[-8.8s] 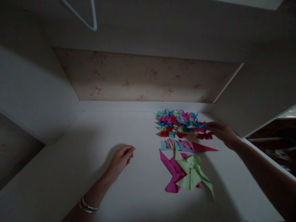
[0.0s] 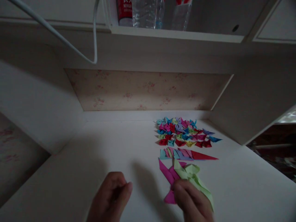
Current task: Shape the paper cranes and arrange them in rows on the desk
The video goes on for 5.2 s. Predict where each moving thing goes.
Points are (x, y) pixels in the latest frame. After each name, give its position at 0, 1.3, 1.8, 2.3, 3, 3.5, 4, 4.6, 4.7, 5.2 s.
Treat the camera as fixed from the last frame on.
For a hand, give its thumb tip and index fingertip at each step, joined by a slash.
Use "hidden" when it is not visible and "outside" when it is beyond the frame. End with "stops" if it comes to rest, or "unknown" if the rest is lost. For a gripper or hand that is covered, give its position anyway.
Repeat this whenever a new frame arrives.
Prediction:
blue paper crane: (214, 139) (214, 139) (214, 139) (214, 139) (214, 139) (200, 130) (185, 121) stops
large light green origami: (190, 174) (190, 174) (190, 173) (146, 152) (109, 135) (110, 137) stops
large magenta origami: (171, 176) (171, 176) (168, 172) (126, 155) (93, 146) (99, 148) stops
stack of folded paper triangles: (183, 154) (183, 154) (183, 154) (179, 151) (159, 147) (164, 147) (145, 145) (122, 147) (122, 147) (127, 140)
bunch of colorful paper cranes: (179, 131) (179, 131) (179, 131) (179, 131) (179, 131) (179, 131) (155, 130) (120, 129) (117, 129) (124, 125)
left hand: (132, 185)/(126, 194) (144, 176)/(135, 181) (208, 212)/(210, 198) (149, 167)/(151, 164) (118, 144)/(120, 137) (171, 155)/(172, 148) (140, 149)/(144, 148) (106, 152)/(104, 141) (109, 154)/(107, 142) (119, 137)/(118, 130)
right hand: (167, 188)/(164, 189) (141, 205)/(137, 212) (210, 141)/(210, 141) (170, 142)/(171, 138) (152, 126)/(152, 124) unknown

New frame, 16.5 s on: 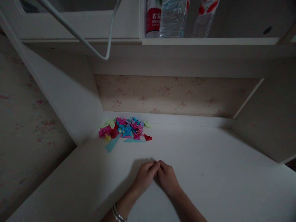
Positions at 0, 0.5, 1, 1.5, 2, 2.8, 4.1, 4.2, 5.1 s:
red paper crane: (148, 138) (148, 138) (148, 138) (148, 138) (148, 138) (149, 138) (151, 134) (154, 136) (155, 158)
left hand: (158, 162)/(155, 173) (158, 161)/(154, 172) (157, 161)/(154, 171) (158, 161)/(154, 171) (158, 162)/(154, 172) (149, 142)/(149, 145) (147, 136)/(150, 136) (149, 137)/(150, 135) (152, 158)/(153, 159)
right hand: (156, 164)/(156, 172) (156, 164)/(155, 173) (156, 165)/(155, 173) (156, 164)/(155, 173) (156, 165)/(156, 173) (155, 162)/(156, 173) (157, 159)/(159, 170) (161, 156)/(160, 164) (161, 156)/(157, 157)

